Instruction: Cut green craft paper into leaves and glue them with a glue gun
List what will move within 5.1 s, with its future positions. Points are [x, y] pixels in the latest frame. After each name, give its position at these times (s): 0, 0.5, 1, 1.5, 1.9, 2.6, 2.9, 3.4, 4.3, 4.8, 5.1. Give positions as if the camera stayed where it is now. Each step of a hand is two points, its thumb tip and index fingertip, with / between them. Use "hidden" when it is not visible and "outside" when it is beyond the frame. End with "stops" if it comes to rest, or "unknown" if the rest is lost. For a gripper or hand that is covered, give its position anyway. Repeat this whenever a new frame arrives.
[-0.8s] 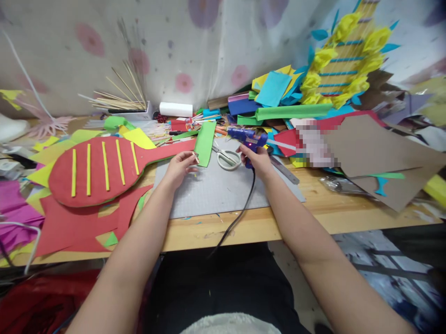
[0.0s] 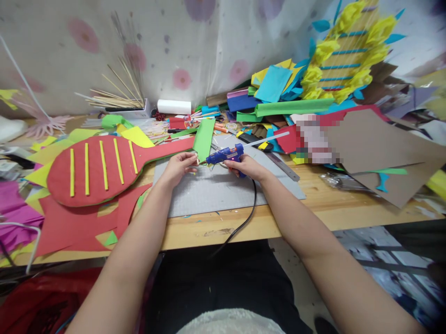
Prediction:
blue hot glue gun: [230, 154] [231, 153] [232, 151] [233, 151] [254, 141] [251, 143] stops
left hand: [199, 157]/[197, 158] [200, 158]/[199, 159] [201, 159]/[200, 161] [202, 161]/[201, 162] [196, 153]/[196, 156] [199, 154]/[201, 154] [196, 154]/[199, 153] [190, 149]/[191, 154] [192, 156]/[192, 153] [188, 157]/[192, 153] [190, 154]/[192, 154]
right hand: [223, 162]/[229, 168] [223, 162]/[230, 168] [223, 159]/[230, 166] [224, 157]/[232, 165] [245, 144]/[249, 148] [206, 166]/[208, 146] [198, 163]/[203, 144] [210, 151]/[221, 140] [196, 160]/[188, 146] [195, 160]/[185, 147] [193, 161]/[185, 149]

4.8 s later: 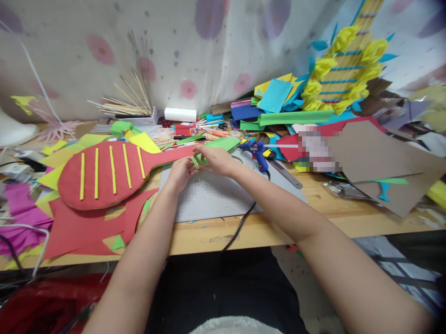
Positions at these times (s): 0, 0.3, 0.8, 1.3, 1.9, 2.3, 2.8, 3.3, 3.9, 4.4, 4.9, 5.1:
green paper strip: [218, 147] [218, 148] [206, 152] [211, 149] [214, 149] [217, 149] [214, 148] [213, 150] [212, 151] [211, 147] [209, 147] [207, 147]
left hand: [195, 163]/[199, 160] [197, 160]/[199, 160] [197, 161]/[195, 158] [202, 161]/[201, 159] [199, 163]/[203, 158] [210, 164]/[207, 159] [206, 161]/[203, 159] [205, 161]/[200, 162] [199, 157]/[201, 159] [203, 157]/[201, 161] [200, 155]/[197, 164] [199, 154]/[196, 164]
right hand: [201, 166]/[192, 154] [200, 167]/[192, 155] [204, 160]/[209, 146] [198, 162]/[210, 158] [205, 164]/[215, 159] [211, 167]/[211, 161] [206, 165]/[212, 158] [204, 164]/[213, 158] [205, 165]/[213, 162] [206, 158]/[210, 161] [213, 154]/[218, 164] [208, 160]/[213, 161]

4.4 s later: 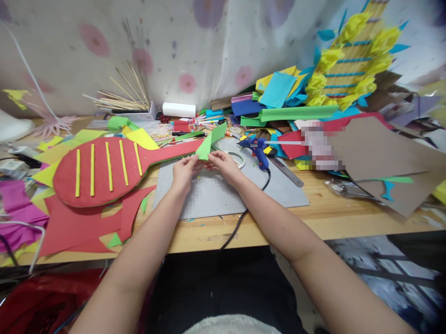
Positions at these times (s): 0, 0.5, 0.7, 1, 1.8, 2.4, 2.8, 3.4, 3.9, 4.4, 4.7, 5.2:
right hand: [205, 155]/[209, 158] [212, 151]/[216, 161] [207, 157]/[212, 158] [205, 158]/[208, 160] [206, 156]/[210, 158] [203, 157]/[216, 152] [206, 155]/[216, 152] [202, 158]/[211, 151] [209, 151]/[213, 146] [208, 153]/[210, 148] [208, 150]/[208, 152] [195, 163]/[203, 151]

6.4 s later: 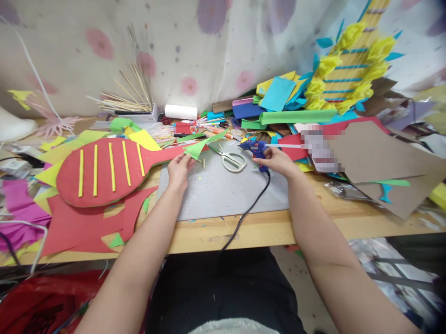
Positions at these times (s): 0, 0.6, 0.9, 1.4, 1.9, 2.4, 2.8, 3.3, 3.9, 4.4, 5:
blue hot glue gun: [257, 150] [256, 134] [225, 153] [224, 157] [224, 158] [224, 156] [224, 156] [230, 150] [259, 143] [253, 147] [253, 147]
green paper strip: [201, 147] [205, 148] [200, 148] [201, 147] [202, 148] [205, 147] [208, 146] [208, 148] [190, 137] [194, 141] [199, 144]
left hand: [192, 153]/[188, 154] [198, 155]/[194, 156] [193, 155]/[192, 155] [194, 155]/[192, 155] [195, 155]/[192, 155] [199, 156]/[196, 156] [202, 157]/[200, 158] [203, 158]/[200, 157] [179, 148]/[177, 149] [190, 151]/[187, 153] [200, 154]/[196, 157]
right hand: [253, 160]/[263, 158] [244, 140]/[243, 146] [217, 158]/[222, 165] [216, 163]/[222, 167] [217, 164]/[221, 165] [217, 164]/[219, 162] [217, 163]/[220, 161] [221, 157]/[225, 159] [248, 146]/[250, 152] [240, 166]/[251, 162] [197, 158]/[208, 152]

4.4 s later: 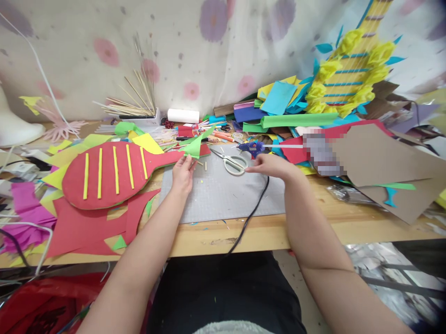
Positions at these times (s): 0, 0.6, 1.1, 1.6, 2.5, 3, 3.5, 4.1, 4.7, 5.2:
green paper strip: [196, 145] [201, 147] [208, 150] [211, 150] [208, 149] [203, 149] [200, 146] [203, 149] stops
white-handled scissors: [230, 161] [230, 161] [230, 161] [230, 161] [229, 161] [229, 161] [233, 163] [223, 166] stops
left hand: [193, 154]/[189, 156] [202, 158]/[198, 160] [200, 156]/[197, 160] [202, 157]/[200, 161] [198, 158]/[195, 159] [196, 159]/[192, 158] [193, 156]/[188, 156] [198, 159]/[193, 158] [199, 160]/[190, 161] [199, 160]/[189, 162]
right hand: [242, 169]/[252, 164] [199, 161]/[210, 155] [199, 163]/[207, 157] [201, 162]/[209, 157] [215, 155]/[217, 158] [233, 166]/[236, 164] [229, 176]/[235, 167] [222, 175]/[232, 175] stops

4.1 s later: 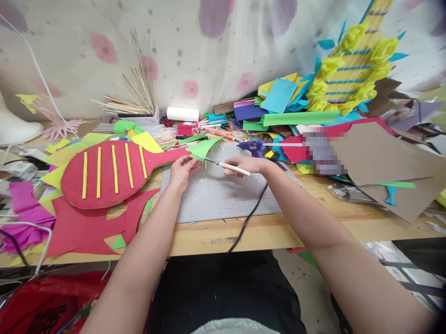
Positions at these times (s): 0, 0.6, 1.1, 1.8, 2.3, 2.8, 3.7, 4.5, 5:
white-handled scissors: [223, 165] [221, 166] [221, 165] [221, 166] [221, 165] [219, 164] [221, 152] [230, 158] [230, 158]
left hand: [198, 158]/[193, 157] [198, 159]/[189, 160] [198, 159]/[188, 161] [198, 160]/[188, 161] [198, 160]/[189, 161] [201, 160]/[190, 162] [195, 157]/[191, 156] [193, 155]/[189, 158] [205, 160]/[202, 159]
right hand: [221, 174]/[232, 174] [218, 175]/[230, 175] [218, 174]/[230, 174] [220, 176]/[230, 173] [220, 176]/[231, 173] [219, 176]/[230, 173] [218, 162]/[224, 164] [231, 162]/[237, 156] [221, 162]/[222, 157]

